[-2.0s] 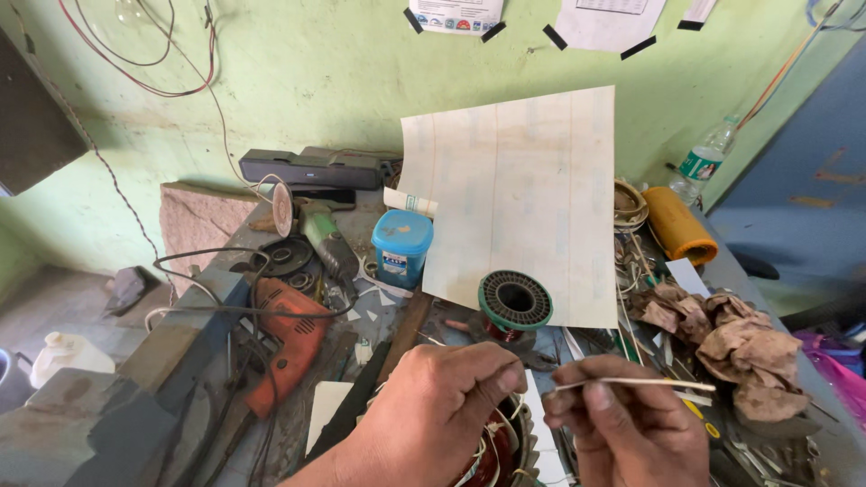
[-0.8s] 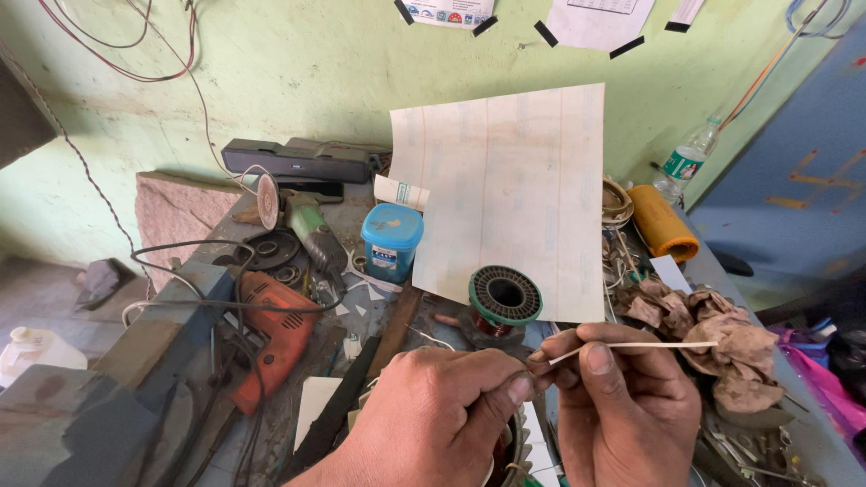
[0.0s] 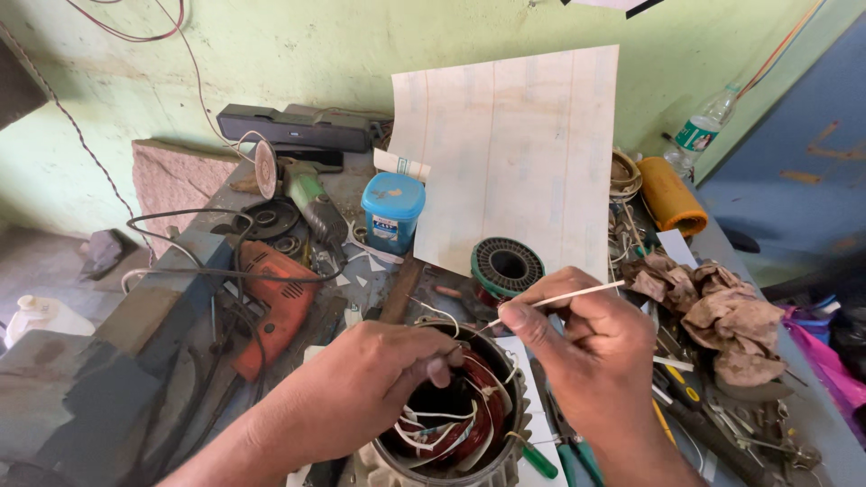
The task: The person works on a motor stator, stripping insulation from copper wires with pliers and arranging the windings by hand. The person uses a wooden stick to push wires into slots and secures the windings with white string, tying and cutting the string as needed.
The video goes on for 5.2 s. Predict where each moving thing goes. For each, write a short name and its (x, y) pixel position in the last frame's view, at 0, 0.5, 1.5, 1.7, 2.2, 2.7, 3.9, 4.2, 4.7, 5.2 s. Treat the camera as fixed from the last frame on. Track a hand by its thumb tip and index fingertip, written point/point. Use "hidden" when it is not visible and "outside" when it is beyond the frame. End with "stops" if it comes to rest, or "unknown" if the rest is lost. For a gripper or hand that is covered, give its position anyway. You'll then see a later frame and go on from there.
motor stator with copper windings: (444, 417) (444, 417) (444, 417) (444, 417) (506, 414) (453, 424) (436, 434) stops
white insulation sleeve: (562, 298) (468, 329) hidden hidden outside stops
flat metal scraping blade: hidden hidden hidden hidden (552, 386) (552, 386) (567, 469) (568, 458) outside (677, 477)
green-handled pliers: (575, 453) (575, 453) (575, 453) (575, 453) (575, 453) (575, 453) (581, 460) (596, 457) stops
left hand: (440, 371)/(466, 356) (425, 381)/(435, 343) (513, 320)/(512, 308) (520, 325)/(518, 309) (168, 457)/(237, 448) outside/(373, 450) outside outside outside outside
right hand: (505, 308)/(511, 307) (430, 360)/(446, 351) (427, 398)/(423, 351) (435, 390)/(433, 350) outside (531, 479)/(532, 436) outside/(580, 467) outside/(583, 464) outside outside

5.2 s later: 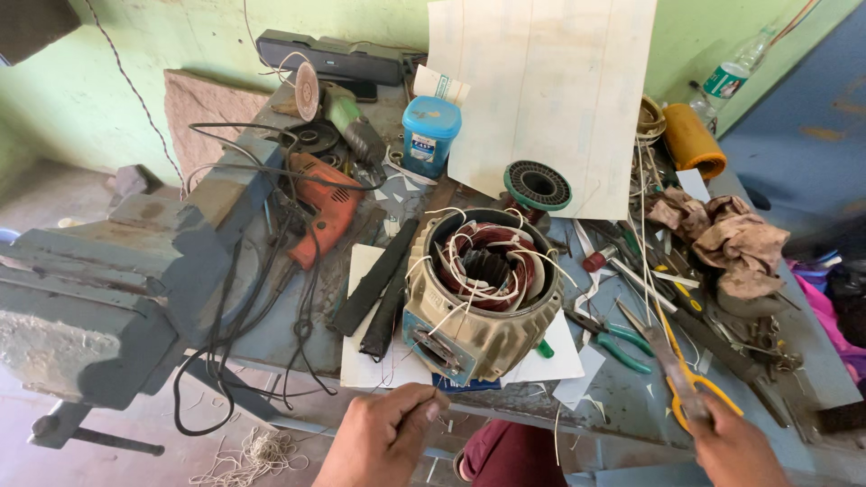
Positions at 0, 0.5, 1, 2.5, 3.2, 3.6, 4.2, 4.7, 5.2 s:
flat metal scraping blade: (675, 372) (503, 319) (481, 410) (485, 365) (493, 329) (411, 475) (462, 451) (504, 432) (487, 445)
left hand: (432, 408)/(438, 406) (448, 455)/(448, 443) (436, 470)/(446, 440) (459, 469)/(469, 475) (453, 471)/(466, 485) (457, 476)/(462, 475) (449, 473)/(439, 480) outside (443, 486)/(427, 486)
right hand: (689, 421)/(687, 397) (547, 358)/(537, 333) (565, 401)/(532, 371) (510, 386)/(506, 368) (500, 397)/(504, 392) (506, 432)/(493, 412) (564, 415)/(542, 387) (575, 429)/(541, 395) (559, 413)/(523, 390)

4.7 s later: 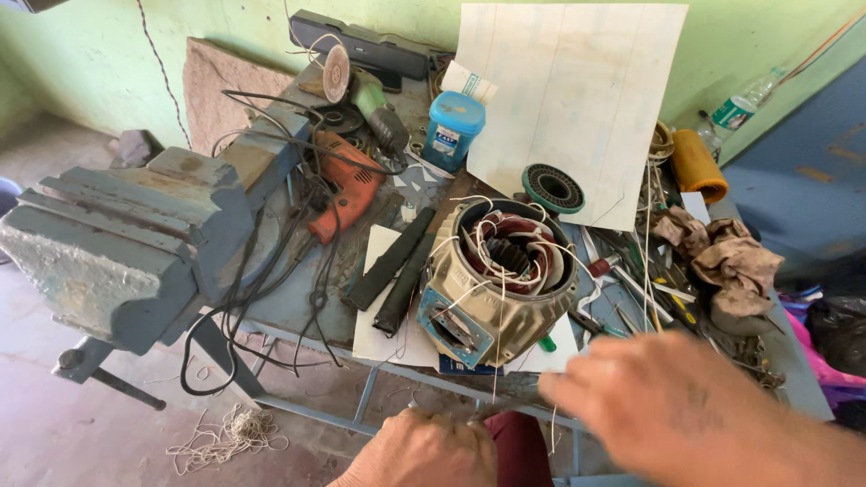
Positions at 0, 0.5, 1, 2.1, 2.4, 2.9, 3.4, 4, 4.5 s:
flat metal scraping blade: (521, 402) (503, 413) (480, 412) (521, 308) (529, 316) (540, 306) (541, 311) (531, 317) (522, 321)
left hand: (458, 452)/(445, 455) (461, 446)/(446, 444) (468, 450)/(478, 460) (446, 442)/(462, 442) (451, 443)/(467, 437) (451, 450)/(468, 448) (465, 452)/(478, 454) (454, 449)/(447, 448) (451, 456)/(448, 448)
right hand: (595, 398)/(563, 367) (580, 384)/(547, 361) (518, 380)/(521, 371) (558, 359)/(542, 333) (559, 367)/(546, 341) (574, 373)/(557, 348) (580, 386)/(553, 355) (560, 364)/(549, 345) (532, 355)/(532, 339)

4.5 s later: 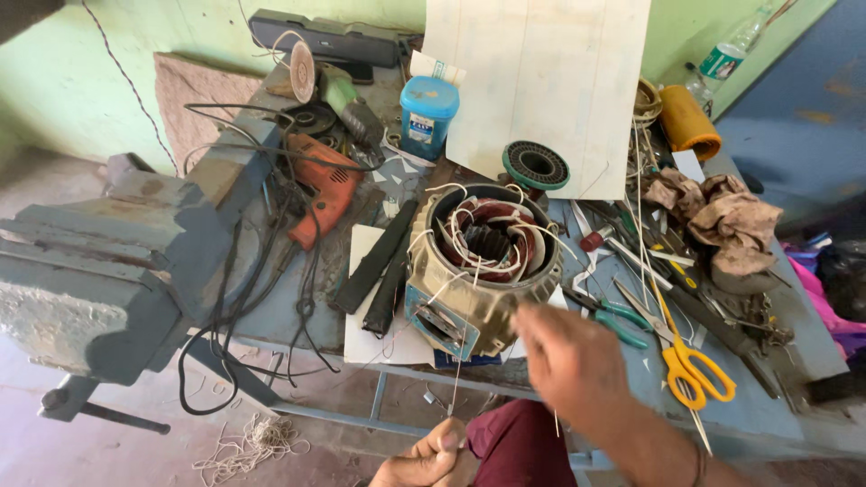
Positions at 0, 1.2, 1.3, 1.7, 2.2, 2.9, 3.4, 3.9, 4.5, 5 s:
flat metal scraping blade: (501, 311) (453, 248) (455, 246) (502, 287) hidden hidden (471, 424) (422, 424) (465, 419) (425, 429)
left hand: (445, 454)/(442, 446) (362, 373)/(385, 347) (340, 312)/(357, 294) (428, 453)/(427, 442) (444, 451)/(431, 455) (449, 445)/(438, 445) (440, 450)/(452, 439) (445, 447)/(455, 458) (437, 445)/(448, 447) (423, 448)/(444, 441)
right hand: (514, 345)/(512, 329) (505, 303)/(492, 298) (495, 296)/(484, 292) (573, 318)/(544, 301) (574, 368)/(541, 348) (573, 354)/(551, 331) (531, 391)/(506, 369) (504, 388)/(490, 374) (492, 380)/(501, 376) (483, 392)/(485, 388)

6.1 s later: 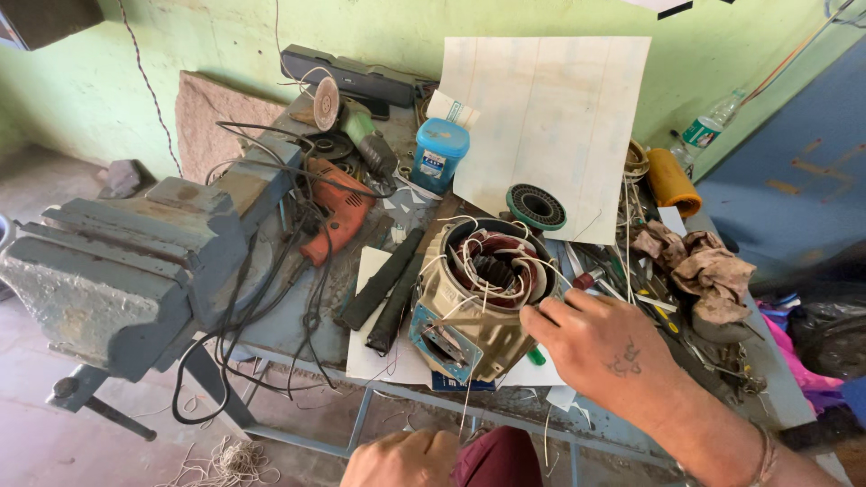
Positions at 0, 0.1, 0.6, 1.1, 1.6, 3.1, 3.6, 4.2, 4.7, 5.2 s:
flat metal scraping blade: (503, 311) (504, 311) hidden hidden hidden (461, 443) (465, 270) (494, 401) (491, 332) (489, 278)
left hand: (435, 458)/(428, 458) (443, 453)/(434, 457) (443, 455)/(433, 459) (441, 458)/(429, 457) (447, 471)/(443, 458) (428, 480)/(437, 471) (373, 291)/(387, 268) (454, 464)/(457, 455) (443, 464)/(438, 459) (424, 453)/(428, 431)
right hand: (555, 340)/(536, 318) (560, 359)/(540, 339) (565, 382)/(524, 350) (540, 401)/(519, 371) (551, 389)/(531, 363) (496, 413)/(499, 404) (500, 308)/(499, 316) (535, 411)/(518, 384) (526, 395)/(522, 373) (518, 323)/(504, 297)

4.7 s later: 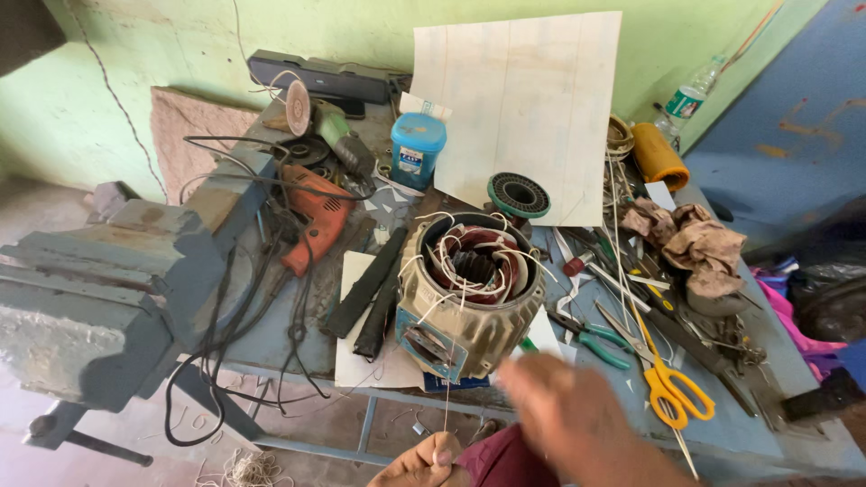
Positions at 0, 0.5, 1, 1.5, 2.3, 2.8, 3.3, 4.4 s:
motor stator with copper windings: (470, 295) (470, 295) (470, 295) (470, 295) (470, 295) (470, 295) (470, 295) (486, 288)
flat metal scraping blade: (466, 333) (462, 276) (440, 275) (442, 269) (446, 260) (479, 307) hidden (542, 202)
left hand: (435, 468)/(430, 463) (414, 459)/(417, 436) (379, 445)/(396, 450) (426, 463)/(421, 460) (356, 357)/(377, 328) (423, 465)/(433, 468) (428, 470)/(435, 460) (472, 346)/(412, 323)
right hand: (506, 395)/(500, 372) (495, 321)/(481, 295) (483, 313)/(479, 317) (486, 378)/(485, 374) (485, 303)/(475, 300) (505, 326)/(505, 314) (480, 400)/(486, 393) (531, 231)/(508, 235)

